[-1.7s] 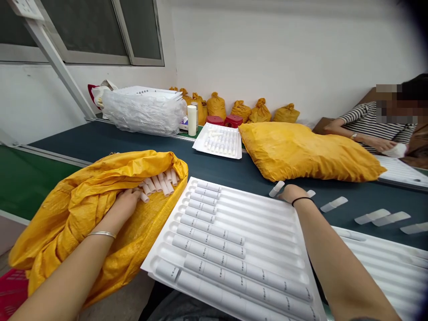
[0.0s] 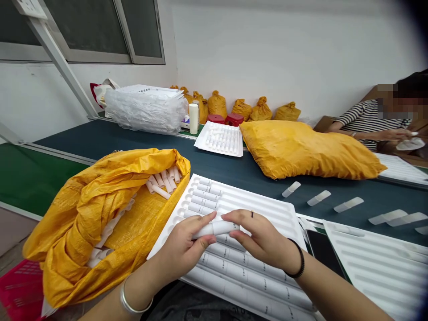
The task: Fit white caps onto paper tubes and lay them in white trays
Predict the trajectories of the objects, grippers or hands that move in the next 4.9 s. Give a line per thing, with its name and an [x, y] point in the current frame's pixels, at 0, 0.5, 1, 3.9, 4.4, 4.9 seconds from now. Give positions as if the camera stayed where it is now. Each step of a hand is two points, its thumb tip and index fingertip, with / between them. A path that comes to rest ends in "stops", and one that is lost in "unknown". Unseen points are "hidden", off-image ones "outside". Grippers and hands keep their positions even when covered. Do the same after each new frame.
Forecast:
white paper tube: [224, 225] [264, 183] [321, 192] stops
white paper tube: hidden hidden [238, 231] [305, 188] stops
white plastic cap insert: hidden [163, 196] [183, 201] hidden hidden hidden
left hand: [215, 240]/[220, 213] [163, 191]/[166, 191] [183, 204]/[186, 196] unknown
right hand: [229, 235]/[218, 223] [261, 183]/[266, 185] [242, 234]/[243, 237] [418, 229]/[409, 207] [308, 254]/[298, 241] [316, 284]/[307, 281]

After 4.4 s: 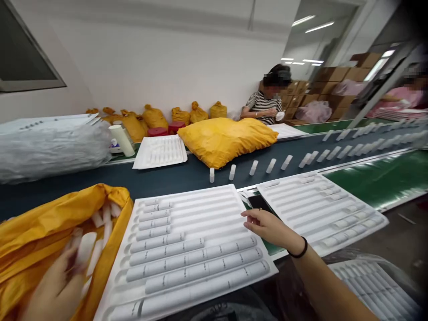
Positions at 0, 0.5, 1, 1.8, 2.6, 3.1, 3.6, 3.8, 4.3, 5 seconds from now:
white paper tube: hidden [243, 245] [195, 230] hidden hidden [201, 175] [187, 181] stops
white paper tube: hidden hidden hidden hidden hidden hidden [182, 249] [180, 241] [148, 237] [132, 248]
white plastic cap insert: hidden [165, 229] [191, 228] hidden hidden hidden hidden hidden hidden hidden
white plastic cap insert: hidden hidden hidden hidden hidden hidden [76, 277] [101, 255] [147, 244] [156, 253]
right hand: [244, 223]/[238, 216] [260, 241]/[255, 243] [222, 220]/[214, 213] [202, 220]/[204, 224] [186, 204]/[185, 198] [199, 178]/[201, 174] [203, 243]/[204, 246] [203, 239]/[200, 239] [191, 228]/[184, 222] [185, 239]/[173, 232]

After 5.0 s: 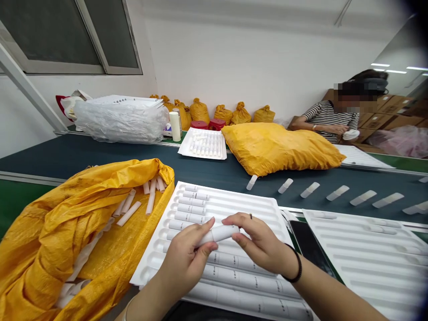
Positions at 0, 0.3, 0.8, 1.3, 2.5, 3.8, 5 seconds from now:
white paper tube: [225, 232] [217, 184] [237, 175] [245, 178] stops
white paper tube: hidden hidden hidden [203, 202] [207, 221] [232, 177] [233, 179]
white plastic cap insert: hidden hidden [140, 205] [160, 209] [189, 233] hidden hidden
white plastic cap insert: hidden hidden hidden hidden hidden [149, 200] [173, 216]
left hand: [210, 243]/[216, 219] [165, 217]/[164, 197] [140, 211]/[143, 204] [167, 213]/[152, 194] [196, 238]/[200, 228] [151, 201]/[149, 195] [177, 220]/[167, 213]
right hand: [236, 237]/[224, 225] [226, 194]/[225, 190] [227, 181]/[228, 179] [209, 207]/[204, 202] [221, 223]/[212, 214] [232, 183]/[236, 184] [209, 212]/[198, 201]

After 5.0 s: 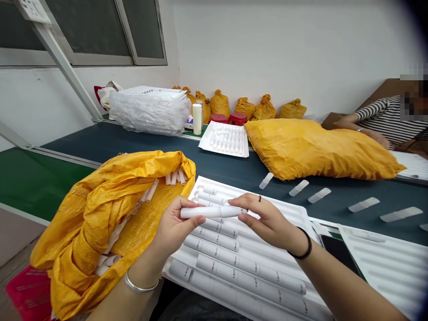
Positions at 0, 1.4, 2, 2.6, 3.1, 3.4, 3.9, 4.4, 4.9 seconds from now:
white paper tube: [231, 211] [251, 178] [284, 182] stops
white paper tube: hidden hidden [209, 199] [218, 210] [217, 213] [216, 216] [215, 214] [220, 216] [224, 223]
white plastic cap insert: hidden [163, 195] [177, 202] [195, 218] [204, 219] [202, 222] [203, 219] [201, 222] [209, 228]
left hand: [203, 217]/[193, 209] [163, 196]/[165, 193] [183, 206]/[171, 194] [201, 225]/[204, 214] [197, 227]/[204, 213] [191, 229]/[201, 221] [192, 227]/[201, 218] [198, 229]/[204, 217] [196, 234]/[209, 231]
right hand: [239, 214]/[228, 202] [247, 183]/[254, 187] [215, 198]/[211, 195] [227, 212]/[219, 205] [224, 208]/[219, 211] [220, 206]/[229, 223] [221, 212]/[217, 215] [225, 218]/[218, 214] [225, 214]/[231, 230]

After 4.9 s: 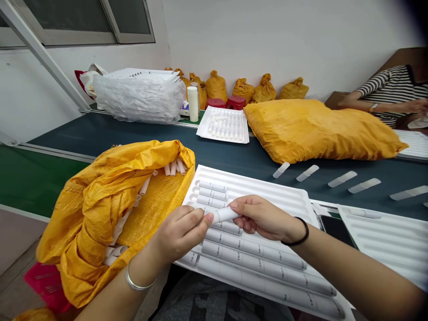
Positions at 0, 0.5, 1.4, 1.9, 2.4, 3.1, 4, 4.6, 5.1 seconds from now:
yellow woven sack of white parts: [112, 217] [112, 217] [112, 217] [112, 217] [112, 217] [112, 217] [112, 217] [128, 209] [138, 204]
white paper tube: [229, 213] [231, 207] [217, 208] [291, 164] stops
white paper tube: hidden hidden hidden hidden [221, 185] [224, 200] [233, 162] [261, 167] [267, 167]
white plastic cap insert: hidden hidden hidden [153, 178] [179, 188] [197, 208] hidden hidden hidden
left hand: [200, 224]/[213, 220] [216, 219]/[220, 207] [217, 214]/[213, 183] [158, 182]/[157, 180] [187, 192]/[175, 175] [202, 209]/[202, 203] [160, 204]/[136, 177] unknown
right hand: [229, 203]/[235, 218] [236, 209]/[226, 200] [228, 207]/[224, 201] [255, 164]/[257, 165] [226, 192]/[224, 187] [236, 201]/[225, 191] [238, 175]/[238, 171] [258, 159]/[270, 172] [228, 182]/[227, 186]

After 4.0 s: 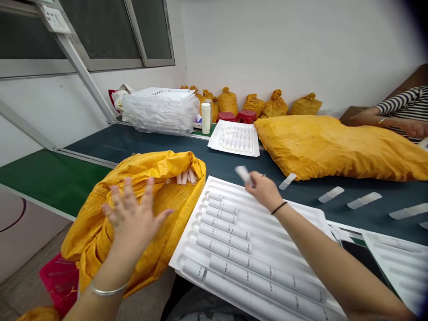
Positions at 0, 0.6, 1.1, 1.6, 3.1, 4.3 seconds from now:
yellow woven sack of white parts: [134, 218] [146, 213] [154, 209] [146, 209] stops
white paper tube: [244, 176] [274, 182] [320, 193] stops
white paper tube: hidden hidden hidden [232, 197] [247, 224] [291, 185]
white plastic cap insert: hidden hidden hidden [187, 191] [228, 227] hidden
right hand: [249, 188]/[249, 184] [270, 174]/[282, 187] [239, 195]/[237, 198] [233, 200]/[232, 195] [247, 219]/[238, 221] [243, 199]/[244, 202]

